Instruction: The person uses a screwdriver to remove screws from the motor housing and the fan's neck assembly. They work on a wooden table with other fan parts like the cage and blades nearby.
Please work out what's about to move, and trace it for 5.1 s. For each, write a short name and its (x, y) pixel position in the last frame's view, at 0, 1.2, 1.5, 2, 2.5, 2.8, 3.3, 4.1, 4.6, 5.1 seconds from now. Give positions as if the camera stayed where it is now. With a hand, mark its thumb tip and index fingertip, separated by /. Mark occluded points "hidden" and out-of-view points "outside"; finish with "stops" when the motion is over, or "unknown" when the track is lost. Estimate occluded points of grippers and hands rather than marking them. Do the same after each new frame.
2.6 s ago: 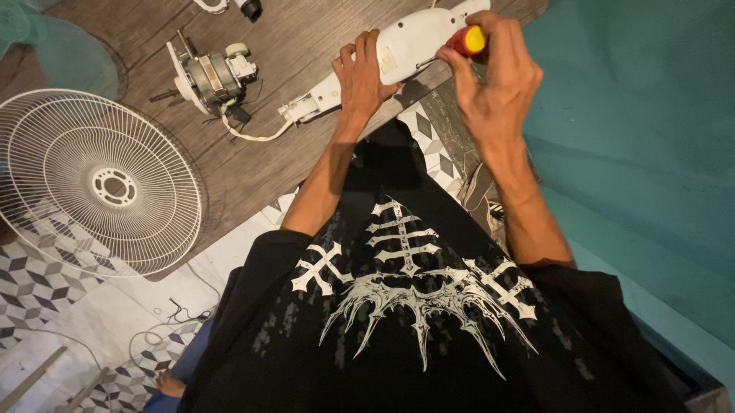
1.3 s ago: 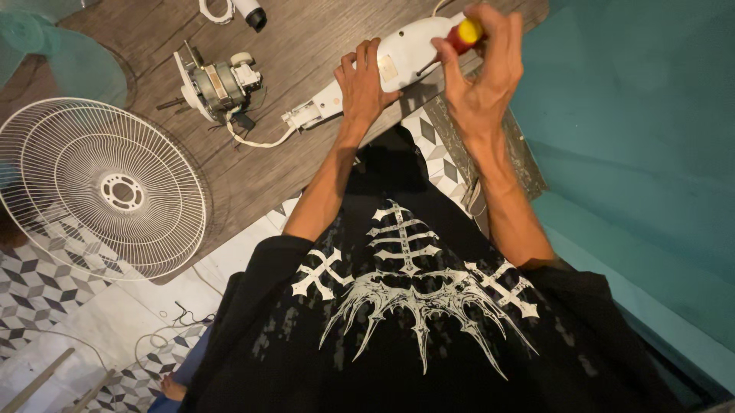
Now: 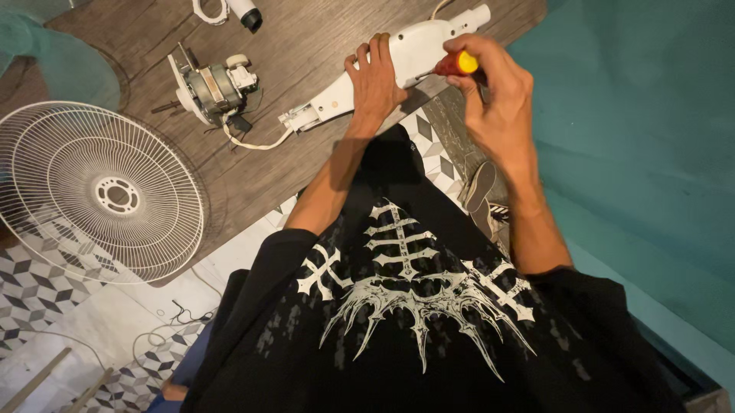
red and yellow screwdriver: (452, 64) (460, 58) (456, 57) (452, 61) (456, 55) (452, 61) (464, 46) (445, 61) (447, 59) (451, 64)
right hand: (457, 70)/(457, 41) (465, 69)/(471, 29) (433, 54)/(466, 28) (462, 67)/(460, 39) (455, 67)/(462, 19) (446, 64)/(460, 40) (470, 56)/(476, 9) (450, 72)/(448, 34) (436, 68)/(450, 23) (428, 57)/(458, 31)

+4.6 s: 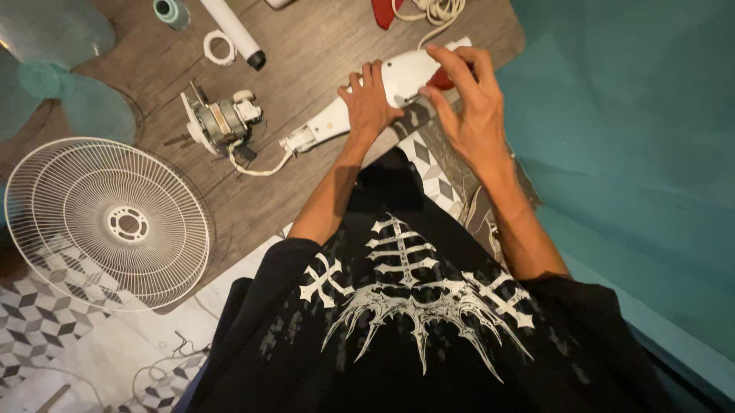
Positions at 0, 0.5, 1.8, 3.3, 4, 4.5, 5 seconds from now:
red and yellow screwdriver: (438, 81) (442, 86) (437, 88) (496, 69) (481, 41) (448, 67) (448, 61)
white fan neck housing: (381, 89) (383, 91) (380, 92) (364, 111) stops
left hand: (402, 113)/(378, 62) (402, 112)/(377, 62) (403, 114)/(377, 64) (386, 132)/(358, 84) stops
right hand: (427, 91)/(438, 50) (420, 81)/(446, 57) (423, 93)/(443, 74) (496, 57)/(524, 42) (480, 39)/(500, 13) (448, 72)/(454, 41) (454, 70)/(450, 35)

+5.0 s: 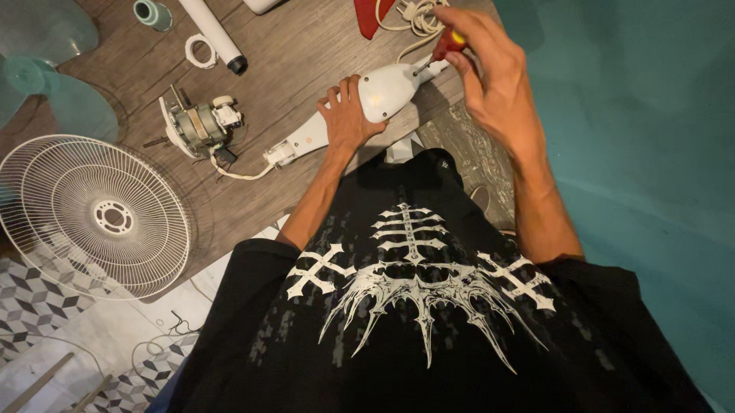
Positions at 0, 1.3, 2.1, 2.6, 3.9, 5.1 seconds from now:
red and yellow screwdriver: (444, 45) (445, 35) (434, 41) (426, 41) (426, 56) (439, 44)
right hand: (451, 55)/(447, 17) (455, 40)/(455, 5) (422, 39)/(439, 5) (428, 52)/(433, 8) (420, 65)/(421, 20) (445, 51)/(450, 5)

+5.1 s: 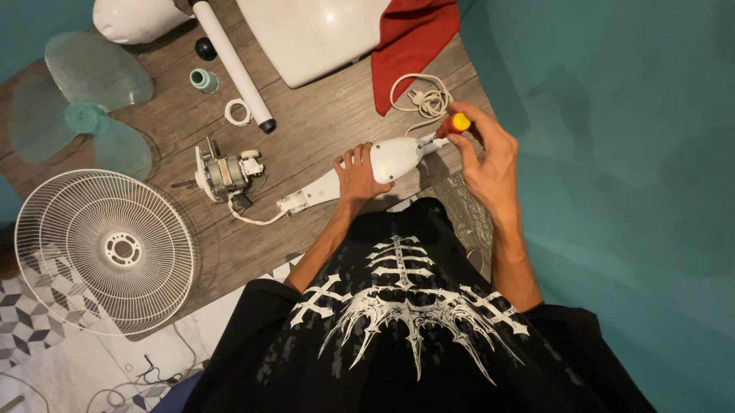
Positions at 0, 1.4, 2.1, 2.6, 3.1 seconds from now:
red and yellow screwdriver: (449, 127) (420, 123) (400, 129) (383, 128) (391, 132)
right hand: (452, 133)/(459, 102) (416, 119)/(429, 95) (392, 135)/(399, 108) (382, 140)/(366, 119) (374, 137)/(377, 108)

